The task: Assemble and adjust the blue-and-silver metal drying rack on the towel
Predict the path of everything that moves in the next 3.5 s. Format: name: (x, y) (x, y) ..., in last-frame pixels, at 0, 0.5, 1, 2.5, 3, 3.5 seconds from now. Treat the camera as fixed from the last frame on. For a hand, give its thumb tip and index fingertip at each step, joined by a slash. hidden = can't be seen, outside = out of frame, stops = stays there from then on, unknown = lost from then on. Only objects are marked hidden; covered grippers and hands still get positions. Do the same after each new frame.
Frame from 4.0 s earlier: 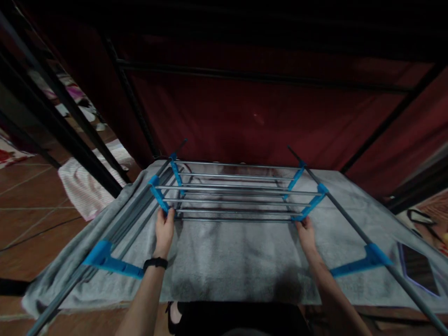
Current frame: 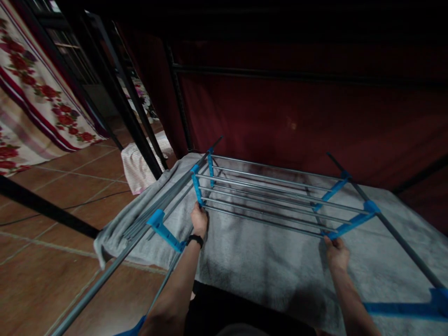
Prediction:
blue-and-silver metal drying rack: (265, 205) (266, 202) (266, 199) (262, 197) (267, 195) (270, 195)
left hand: (201, 211)/(202, 202) (203, 201)/(200, 192) (201, 200)/(203, 199) (204, 198)/(204, 199) (207, 194)/(207, 195) (208, 193)/(209, 195)

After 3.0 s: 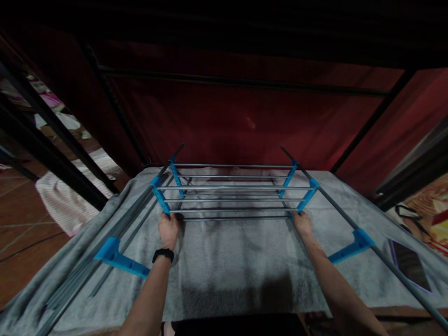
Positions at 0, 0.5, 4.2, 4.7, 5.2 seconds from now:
silver metal rod: hidden hidden hidden (226, 291) (222, 277)
right hand: (294, 210)/(293, 214) (294, 211)/(295, 216) (273, 244)/(271, 239) (278, 240)/(277, 240) (281, 246)/(281, 248)

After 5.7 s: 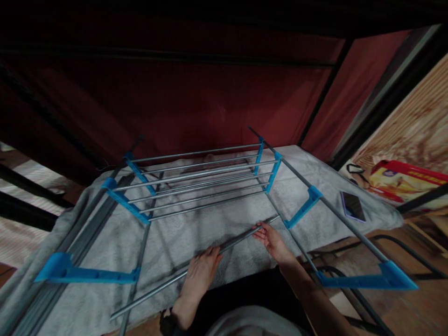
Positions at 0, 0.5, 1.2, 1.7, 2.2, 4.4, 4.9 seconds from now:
silver metal rod: (210, 255) (212, 254) (215, 251) (214, 251) (215, 251) (226, 249) (232, 246)
left hand: (220, 256)/(220, 251) (219, 258)/(222, 251) (222, 254)/(223, 249) (224, 253)/(226, 249) (225, 252)/(227, 250) (225, 256)/(229, 252) (128, 308)/(123, 297)
right hand: (260, 224)/(259, 226) (264, 233)/(262, 234) (266, 232)/(265, 234) (268, 232)/(266, 233) (277, 238)/(276, 239) (244, 252)/(237, 246) (245, 251)/(239, 246)

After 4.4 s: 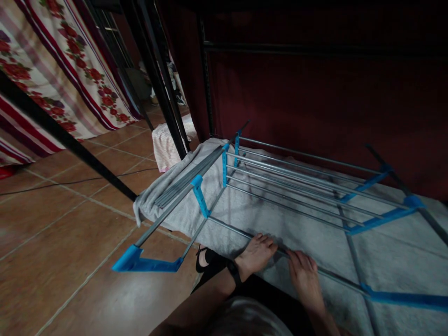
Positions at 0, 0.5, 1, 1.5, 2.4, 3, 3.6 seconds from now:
silver metal rod: (274, 247) (279, 250) stops
left hand: (272, 252)/(276, 252) (200, 227)/(200, 219) (206, 222)/(208, 218) stops

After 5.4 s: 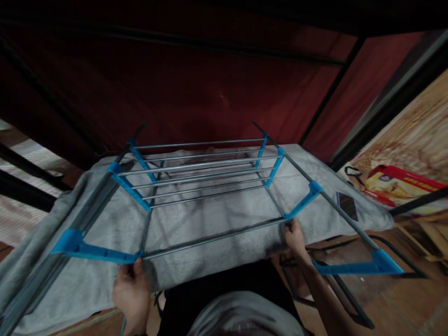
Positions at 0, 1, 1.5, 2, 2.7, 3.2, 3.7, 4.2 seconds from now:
silver metal rod: (221, 236) (221, 236) (228, 234) (230, 234) stops
left hand: (140, 260)/(139, 265) (140, 255)/(138, 262) (143, 265)/(144, 258) (142, 264)/(142, 261) stops

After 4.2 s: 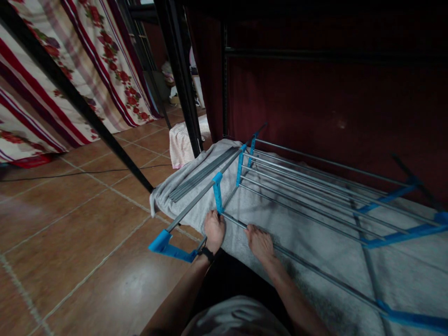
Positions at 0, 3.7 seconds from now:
blue-and-silver metal drying rack: (300, 198) (295, 189)
silver metal rod: (291, 255) (281, 241)
left hand: (220, 217)/(220, 215) (222, 207)/(219, 210)
right hand: (247, 231)/(248, 233) (376, 301)/(370, 298)

